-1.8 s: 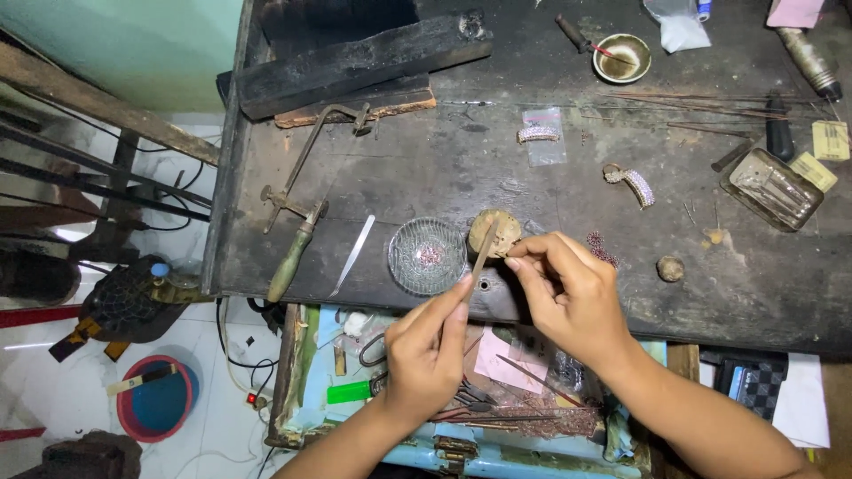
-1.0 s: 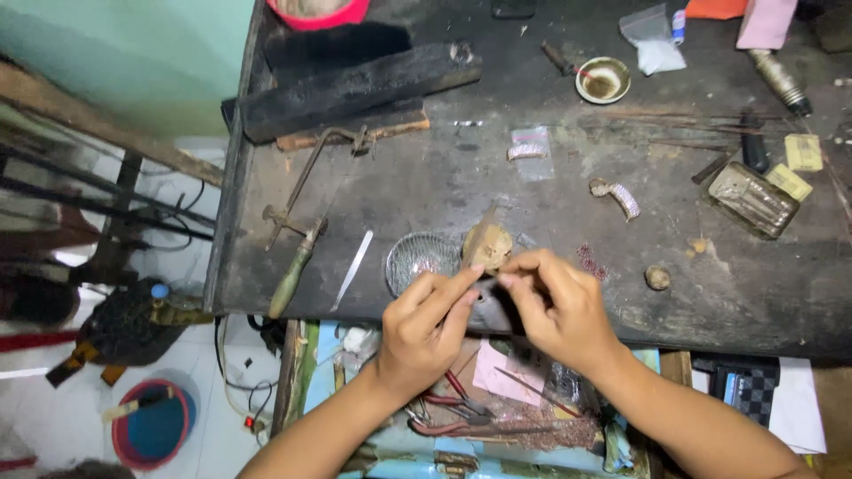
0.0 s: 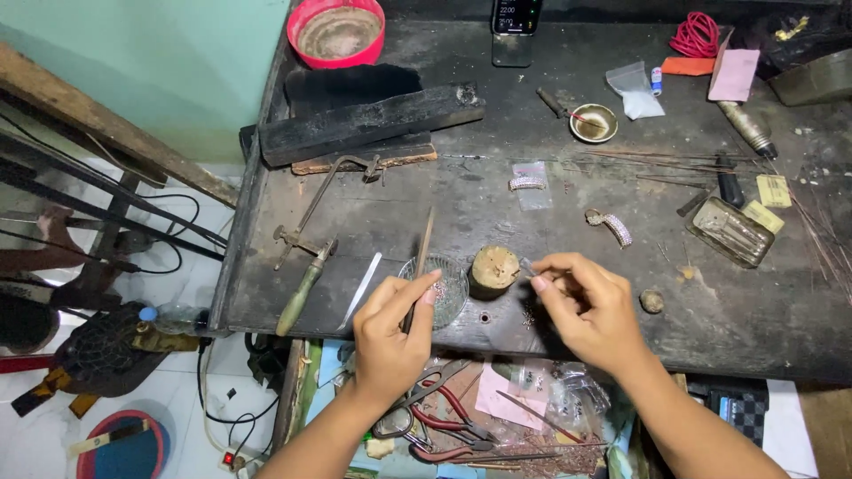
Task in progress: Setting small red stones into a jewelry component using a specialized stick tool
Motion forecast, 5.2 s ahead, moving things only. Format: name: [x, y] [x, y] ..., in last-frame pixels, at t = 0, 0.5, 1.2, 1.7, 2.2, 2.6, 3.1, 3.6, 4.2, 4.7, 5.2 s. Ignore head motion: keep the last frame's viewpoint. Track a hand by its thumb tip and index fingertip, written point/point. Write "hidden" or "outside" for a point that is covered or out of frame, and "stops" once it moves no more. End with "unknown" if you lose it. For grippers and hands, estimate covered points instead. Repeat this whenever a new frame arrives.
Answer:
thin flat metal hand file: [421, 257] [461, 279] [458, 275] [465, 281] [472, 284] [472, 275] [467, 305] [480, 315] [490, 289] stops
tiny metal jewelry component: hidden hidden hidden [533, 292] [493, 321] [490, 323] [503, 287] [501, 286] [504, 289] stops
left hand: [429, 294]/[438, 272] [460, 325]/[466, 299] [458, 320]/[463, 295] [469, 325]/[474, 307] [485, 326]/[489, 318] [485, 323]/[487, 317] [450, 341]/[454, 303] [458, 353]/[470, 327] [475, 331]/[485, 303] [470, 329]/[478, 299] [476, 318]/[486, 288]
right hand: [537, 283]/[536, 272] [556, 279]/[547, 278] [542, 305]/[538, 304] [542, 294]/[534, 291] [509, 325]/[499, 319] [503, 325]/[497, 324] [513, 291]/[510, 285] [512, 291]/[506, 283] [513, 294]/[507, 284] [515, 291]/[520, 286] [513, 292]/[525, 293]

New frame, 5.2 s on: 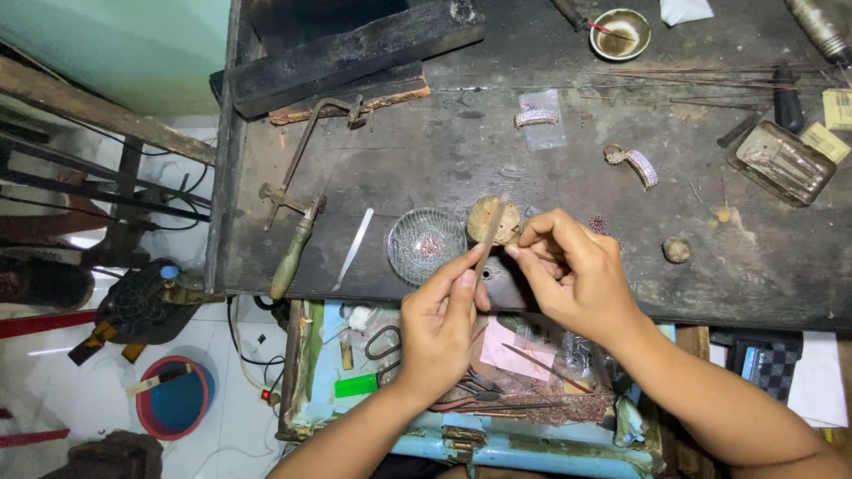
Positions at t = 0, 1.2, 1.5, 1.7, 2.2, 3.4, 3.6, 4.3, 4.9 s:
thin flat metal hand file: [489, 241] [486, 224] [478, 228] [455, 220] [407, 211] [414, 212] [451, 230] [463, 235] [471, 262]
tiny metal jewelry component: [507, 245] [509, 239] [495, 280] [494, 276] [551, 225] hidden hidden hidden hidden
tiny metal jewelry component: hidden hidden hidden hidden hidden [546, 262] [512, 271] [481, 276] [495, 245]
left hand: [471, 280]/[482, 246] [472, 270]/[492, 243] [480, 284]/[485, 272] [450, 272]/[459, 264] [413, 254]/[423, 232] [424, 258]/[439, 244] [466, 281]/[471, 270] [472, 285]/[475, 267] [449, 304]/[465, 276]
right hand: [513, 251]/[527, 251] [526, 242]/[528, 245] [507, 280]/[509, 280] [504, 282]/[503, 276] [567, 226]/[553, 224] [557, 262]/[553, 263] [524, 272]/[513, 269] [491, 282]/[491, 271] [505, 253]/[501, 242]

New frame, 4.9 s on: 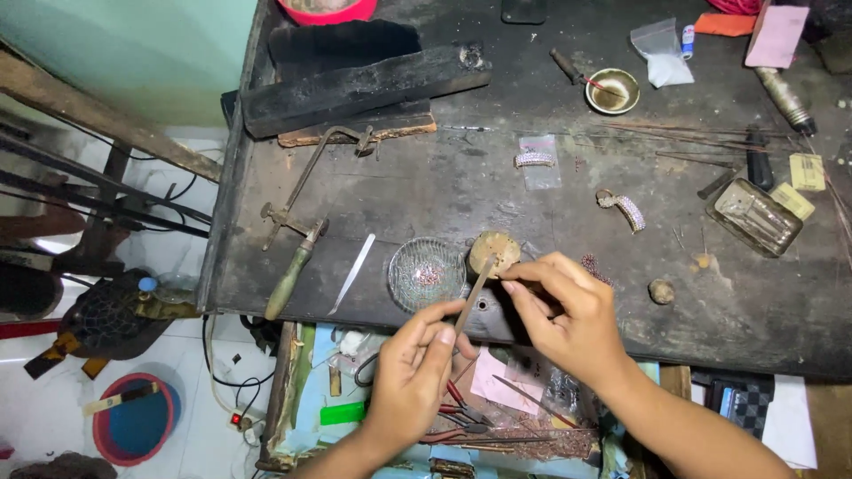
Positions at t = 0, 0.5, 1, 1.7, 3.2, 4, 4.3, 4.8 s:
thin flat metal hand file: [474, 293] [482, 294] [482, 286] [492, 277] [478, 266] [415, 248] [423, 250] [476, 287]
tiny metal jewelry component: [499, 278] [503, 280] [502, 276] [504, 278] [489, 318] [533, 290] hidden hidden
left hand: [452, 333]/[467, 305] [457, 340]/[471, 310] [459, 334]/[471, 303] [472, 314]/[486, 286] [474, 318]/[482, 310] [418, 293]/[426, 270] [426, 298]/[432, 273] [456, 335]/[459, 290]
right hand: [508, 286]/[504, 275] [511, 286]/[506, 275] [511, 282]/[511, 274] [513, 284]/[515, 278] [500, 316]/[498, 322] [542, 289]/[531, 285] [540, 289]/[529, 286] [526, 287]/[519, 281]

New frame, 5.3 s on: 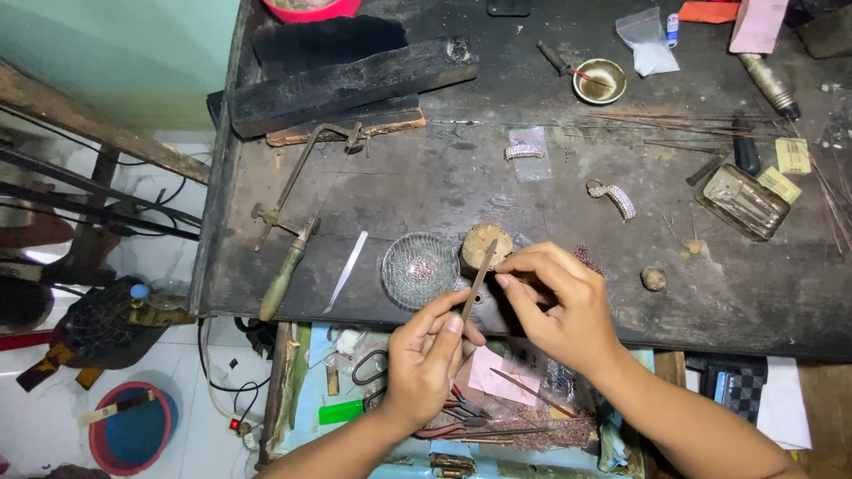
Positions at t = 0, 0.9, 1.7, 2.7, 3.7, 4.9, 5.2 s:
thin flat metal hand file: [479, 279] [486, 265] [479, 269] [486, 260] [480, 242] [414, 235] [417, 234]
tiny metal jewelry component: [494, 271] [497, 270] [499, 272] [497, 272] [501, 272] [528, 267] hidden
left hand: [457, 322]/[469, 292] [470, 312]/[479, 280] [459, 327]/[467, 291] [469, 312]/[476, 279] [469, 288]/[482, 265] [415, 277]/[429, 265] [417, 277]/[431, 265]
right hand: [502, 277]/[500, 271] [509, 275]/[500, 265] [507, 276]/[508, 269] [504, 276]/[506, 273] [509, 272]/[505, 271] [540, 268]/[532, 264] [533, 266]/[524, 259]

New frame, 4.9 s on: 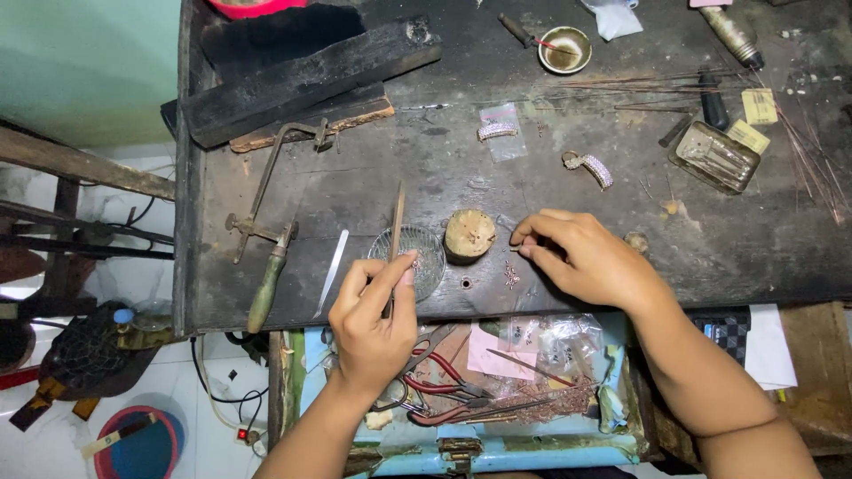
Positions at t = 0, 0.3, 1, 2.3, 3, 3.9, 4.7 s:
thin flat metal hand file: [397, 230] [400, 229] [430, 248] [440, 261] [436, 252] [442, 250] [449, 288]
tiny metal jewelry component: hidden hidden [500, 260] [469, 302] [465, 301] [465, 299] [474, 261]
left hand: [403, 273]/[415, 259] [405, 273]/[418, 259] [439, 297]/[449, 286] [456, 307]/[455, 296] [453, 303]/[463, 294] [453, 304]/[461, 292] [433, 336]/[440, 301]
right hand: [527, 247]/[519, 244] [520, 246]/[510, 240] [509, 256]/[498, 254] [482, 306]/[466, 299] [479, 305]/[476, 299] [478, 303]/[475, 292] [484, 265]/[478, 257]

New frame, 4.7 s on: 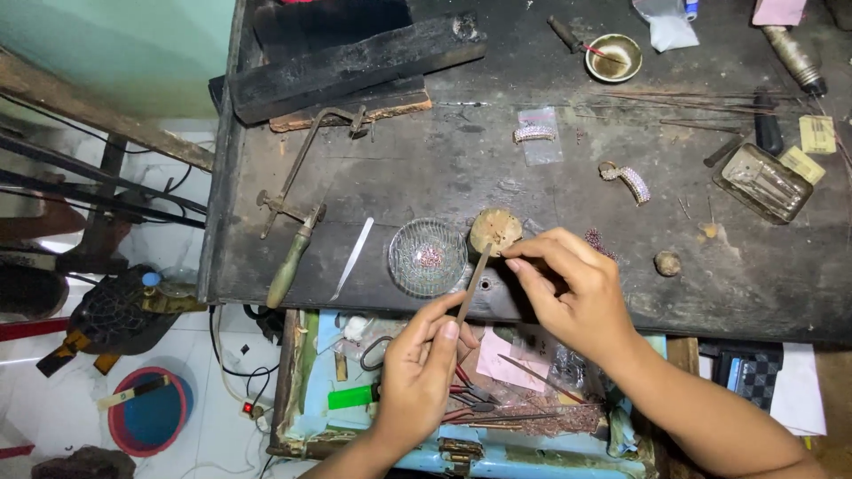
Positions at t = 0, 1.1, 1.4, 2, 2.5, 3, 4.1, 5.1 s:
thin flat metal hand file: [474, 282] [488, 262] [495, 245] [493, 246] [486, 264] [491, 248] [414, 220] [413, 219]
tiny metal jewelry component: [503, 257] [506, 257] [504, 257] [506, 257] [501, 259] [507, 257] [536, 258] hidden
left hand: [454, 327]/[463, 295] [468, 317]/[478, 283] [476, 290]/[487, 260] [475, 294]/[485, 262] [462, 317]/[472, 282] [465, 304]/[478, 273] [422, 264]/[434, 253] [418, 261]/[433, 245]
right hand: [513, 262]/[508, 254] [515, 259]/[508, 250] [516, 260]/[508, 251] [515, 259]/[517, 257] [510, 262]/[515, 265] [515, 261]/[514, 266] [549, 254]/[540, 255] [545, 276]/[537, 269]

